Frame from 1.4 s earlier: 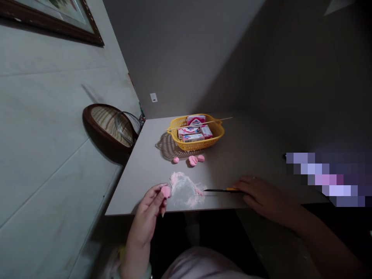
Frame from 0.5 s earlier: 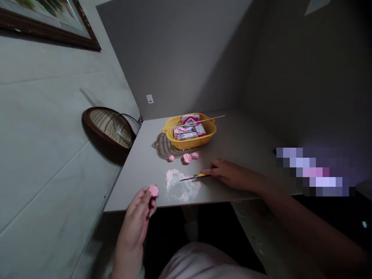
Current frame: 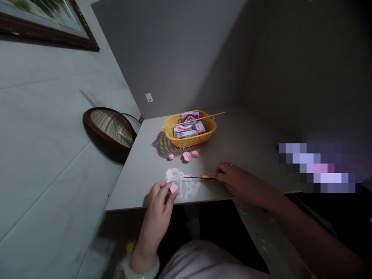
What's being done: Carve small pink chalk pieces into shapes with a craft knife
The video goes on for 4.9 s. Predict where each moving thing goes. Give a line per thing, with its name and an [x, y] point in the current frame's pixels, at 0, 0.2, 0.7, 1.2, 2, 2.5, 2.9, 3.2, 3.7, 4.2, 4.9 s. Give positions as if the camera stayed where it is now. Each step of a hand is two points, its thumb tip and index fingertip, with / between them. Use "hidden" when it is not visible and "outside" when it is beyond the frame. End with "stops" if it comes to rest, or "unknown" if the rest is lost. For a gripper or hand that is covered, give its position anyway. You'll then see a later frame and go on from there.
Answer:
small pink chalk piece: [173, 188] [179, 186] [178, 186] [169, 181] [178, 186] stops
yellow-handled craft knife: [203, 177] [205, 181] [202, 190] [223, 170] [206, 197] [197, 199] [198, 198] [200, 198] [195, 202] [198, 198] [196, 202]
left hand: [174, 191]/[176, 187] [179, 189]/[180, 185] [180, 188]/[179, 185] [168, 182]/[169, 182] [180, 189]/[178, 186] [178, 189]/[176, 187] [176, 187]/[178, 185] [179, 192]/[175, 183] [177, 192]/[177, 188] [179, 187]/[176, 184] [172, 183]/[174, 187]
right hand: [223, 179]/[206, 175] [225, 193]/[208, 181] [216, 206]/[202, 190] [239, 183]/[224, 171] [219, 211]/[207, 198] [213, 215]/[198, 198] [213, 213]/[199, 196] [215, 215]/[201, 197] [211, 223]/[195, 201] [211, 217]/[198, 198] [211, 221]/[195, 200]

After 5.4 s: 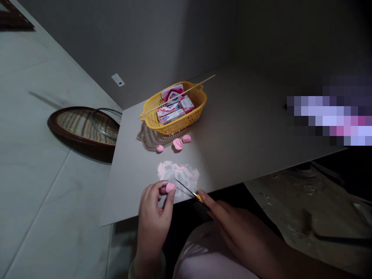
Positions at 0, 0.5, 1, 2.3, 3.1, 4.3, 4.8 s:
yellow-handled craft knife: [196, 196] [192, 199] [191, 200] [191, 198] [188, 202] [187, 197] [187, 197]
right hand: [219, 219]/[197, 194] [224, 235]/[191, 199] [222, 234]/[190, 199] [227, 237]/[193, 198] [223, 236]/[189, 200] [219, 228]/[188, 195] [218, 226]/[190, 193]

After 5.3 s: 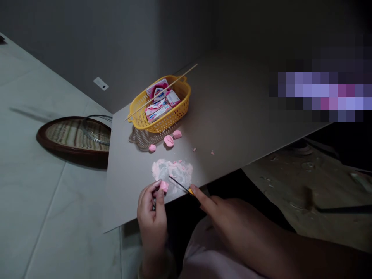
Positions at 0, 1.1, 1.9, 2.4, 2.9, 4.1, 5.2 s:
left hand: [160, 191]/[160, 184] [166, 189]/[161, 181] [167, 186]/[165, 184] [167, 188]/[165, 187] [167, 188]/[165, 187] [167, 190]/[164, 187] [165, 194]/[163, 190]

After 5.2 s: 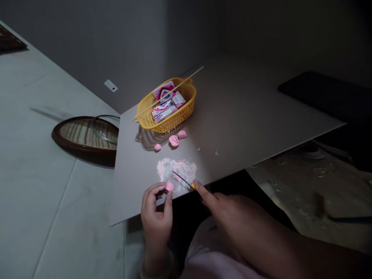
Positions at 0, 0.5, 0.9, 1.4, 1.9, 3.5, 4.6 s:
yellow-handled craft knife: [192, 186] [192, 193] [192, 194] [187, 193] [191, 191] hidden [185, 194]
right hand: [228, 214]/[195, 183] [227, 222]/[195, 193] [227, 224]/[195, 196] [219, 218]/[190, 190] [224, 215]/[193, 190] unknown

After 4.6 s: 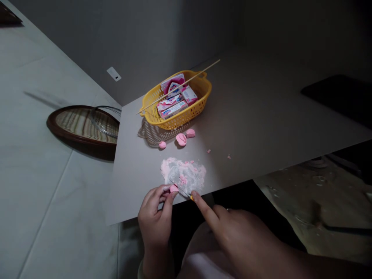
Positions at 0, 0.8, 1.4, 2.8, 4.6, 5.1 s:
right hand: [222, 228]/[192, 197] [227, 228]/[193, 193] [237, 226]/[200, 194] [226, 230]/[192, 197] [229, 230]/[196, 195] [233, 230]/[198, 198]

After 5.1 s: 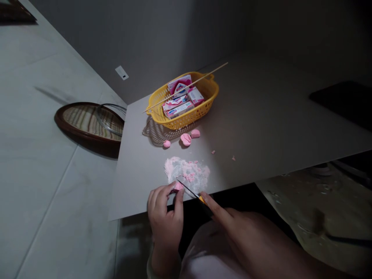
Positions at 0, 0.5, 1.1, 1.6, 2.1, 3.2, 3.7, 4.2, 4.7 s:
small pink chalk piece: [178, 187] [176, 188] [174, 191] [176, 194] [177, 192] [176, 189] stops
yellow-handled craft knife: [199, 198] [193, 199] [197, 193] [197, 199] hidden [197, 202] [189, 194] [189, 195] [196, 199]
left hand: [178, 190]/[176, 186] [177, 191]/[175, 189] [175, 192]/[173, 191] [177, 197]/[172, 195] [175, 195]/[175, 193] stops
right hand: [235, 232]/[201, 198] [230, 235]/[195, 199] [234, 231]/[199, 194] [235, 240]/[198, 201] unknown

